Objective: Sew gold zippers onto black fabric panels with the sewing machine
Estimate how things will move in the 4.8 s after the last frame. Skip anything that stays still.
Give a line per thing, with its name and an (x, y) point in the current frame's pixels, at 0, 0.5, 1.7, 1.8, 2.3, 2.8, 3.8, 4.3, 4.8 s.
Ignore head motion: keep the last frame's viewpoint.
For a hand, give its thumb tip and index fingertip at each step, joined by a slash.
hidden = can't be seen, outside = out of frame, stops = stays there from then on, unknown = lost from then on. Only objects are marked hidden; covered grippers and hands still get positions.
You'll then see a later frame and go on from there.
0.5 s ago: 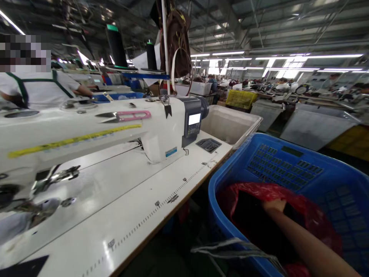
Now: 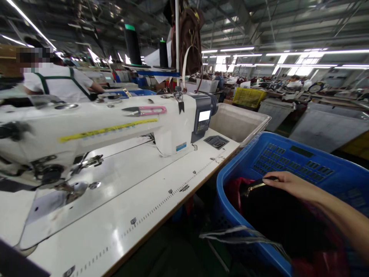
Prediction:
black fabric panel with gold zipper along its edge: (276, 215) (167, 237) (80, 194) (104, 207) (119, 224) (110, 219) (118, 213) (117, 213) (108, 220)
black slotted zipper facing strip: hidden outside outside outside outside outside outside outside (54, 266)
right hand: (263, 180)/(259, 185) (165, 175)/(166, 173) unknown

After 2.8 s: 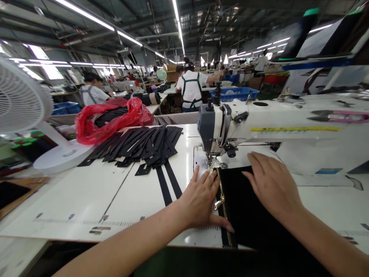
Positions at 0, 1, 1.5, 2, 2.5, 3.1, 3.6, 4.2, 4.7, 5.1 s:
black fabric panel with gold zipper along its edge: (251, 209) (253, 207) (250, 206) (248, 209) (248, 199) (248, 201) (250, 204) (243, 187) (241, 178) (239, 174)
black slotted zipper facing strip: (170, 183) (182, 217) (182, 205) (218, 214) (218, 202) (216, 198) (218, 205) (216, 190) (216, 182) (215, 178)
left hand: (236, 232)/(223, 175) (179, 274)/(193, 229) (177, 195)/(192, 186) (209, 198)/(215, 191) (208, 194)/(215, 184) (204, 192)/(216, 183) (206, 193)/(217, 185) (210, 180)/(215, 174) (211, 180)/(215, 171) (211, 177)/(215, 169)
right hand: (244, 175)/(244, 161) (228, 189)/(220, 174) (226, 194)/(220, 177) (227, 198)/(215, 180) (221, 197)/(211, 178) (219, 197)/(212, 178) (227, 199)/(214, 181) (224, 187)/(214, 170) (225, 184)/(214, 166) (225, 181)/(214, 161)

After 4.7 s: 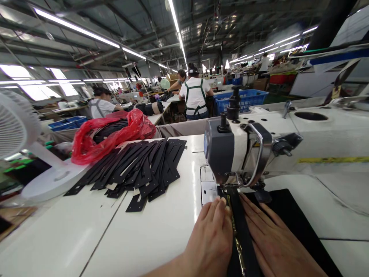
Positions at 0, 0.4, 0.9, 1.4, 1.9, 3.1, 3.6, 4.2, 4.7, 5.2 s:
black fabric panel with gold zipper along its edge: (277, 231) (273, 223) (274, 226) (278, 235) (282, 237) (266, 211) (267, 212) (271, 211) (278, 215) (271, 199)
black slotted zipper facing strip: (238, 237) (236, 231) (236, 231) (236, 232) (237, 234) (236, 211) (236, 213) (235, 211) (233, 207) (232, 194)
left hand: (228, 227)/(232, 209) (227, 222)/(231, 205) (226, 223)/(232, 206) (228, 218)/(234, 205) (229, 229)/(236, 223) (223, 220)/(230, 206) (226, 222)/(235, 214) (225, 226)/(233, 216) (230, 233)/(235, 229) (227, 210)/(230, 208)
right hand: (251, 235)/(232, 206) (250, 230)/(232, 201) (253, 231)/(232, 202) (248, 229)/(230, 203) (253, 239)/(231, 211) (241, 211)/(237, 214) (241, 198)/(237, 202) (244, 199)/(240, 197) (261, 241)/(236, 225) (254, 215)/(234, 207)

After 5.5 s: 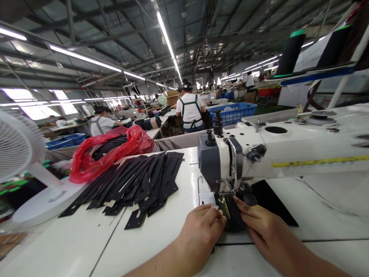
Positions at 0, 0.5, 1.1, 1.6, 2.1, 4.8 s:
black fabric panel with gold zipper along its edge: (262, 202) (260, 197) (258, 194) (259, 193) (259, 192) hidden
left hand: (225, 223)/(229, 221) (224, 217)/(225, 215) (220, 210)/(223, 210) stops
right hand: (250, 222)/(231, 215) (246, 210)/(230, 209) (240, 203)/(231, 205) stops

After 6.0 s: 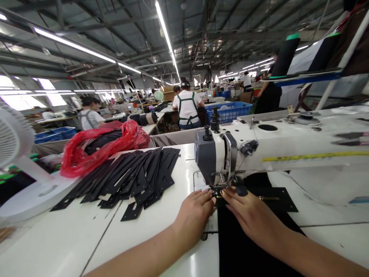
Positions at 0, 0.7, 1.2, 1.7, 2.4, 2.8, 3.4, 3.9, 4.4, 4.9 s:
black fabric panel with gold zipper along its edge: (254, 229) (260, 239) (261, 237) (258, 230) (257, 228) (258, 230) (257, 231) (257, 230) (253, 231) (241, 245)
black slotted zipper facing strip: (257, 199) (255, 196) (256, 193) (253, 189) (253, 189) (254, 191) (253, 191) (254, 190) (257, 202) (240, 235)
left hand: (216, 206)/(219, 203) (216, 206)/(219, 205) (218, 206)/(219, 204) (217, 200)/(215, 205) (216, 198)/(214, 203) (214, 198)/(213, 203) (213, 199)/(214, 203) (213, 198)/(213, 203) (212, 204)/(214, 206) (218, 240)/(225, 224)
right hand: (235, 204)/(222, 198) (225, 204)/(217, 199) (227, 203)/(216, 198) (226, 199)/(218, 200) (226, 198)/(218, 199) (225, 199)/(217, 199) (225, 198)/(217, 197) (225, 198)/(218, 199) (239, 218)/(234, 197) (281, 276)/(253, 259)

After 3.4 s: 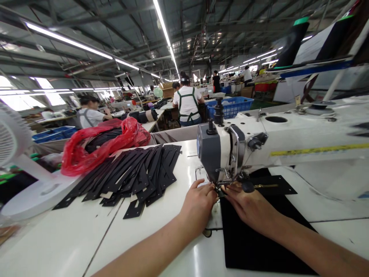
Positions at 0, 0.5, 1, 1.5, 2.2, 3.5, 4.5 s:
black fabric panel with gold zipper along its edge: (262, 226) (262, 226) (258, 226) (247, 242) (245, 254) (271, 229) (259, 233)
black slotted zipper facing strip: (258, 186) (258, 185) (262, 198) (246, 231) (281, 237) (230, 236) (226, 234)
left hand: (216, 195)/(217, 199) (217, 194)/(217, 199) (215, 200)/(218, 202) (223, 236)/(229, 220) (215, 199)/(215, 201) (216, 212)/(219, 212) (216, 222)/(216, 221)
right hand: (229, 194)/(220, 193) (229, 194)/(221, 195) (243, 214)/(238, 192) (292, 274)/(262, 257) (274, 218)/(260, 212) (265, 183)/(254, 175) (267, 188)/(269, 188)

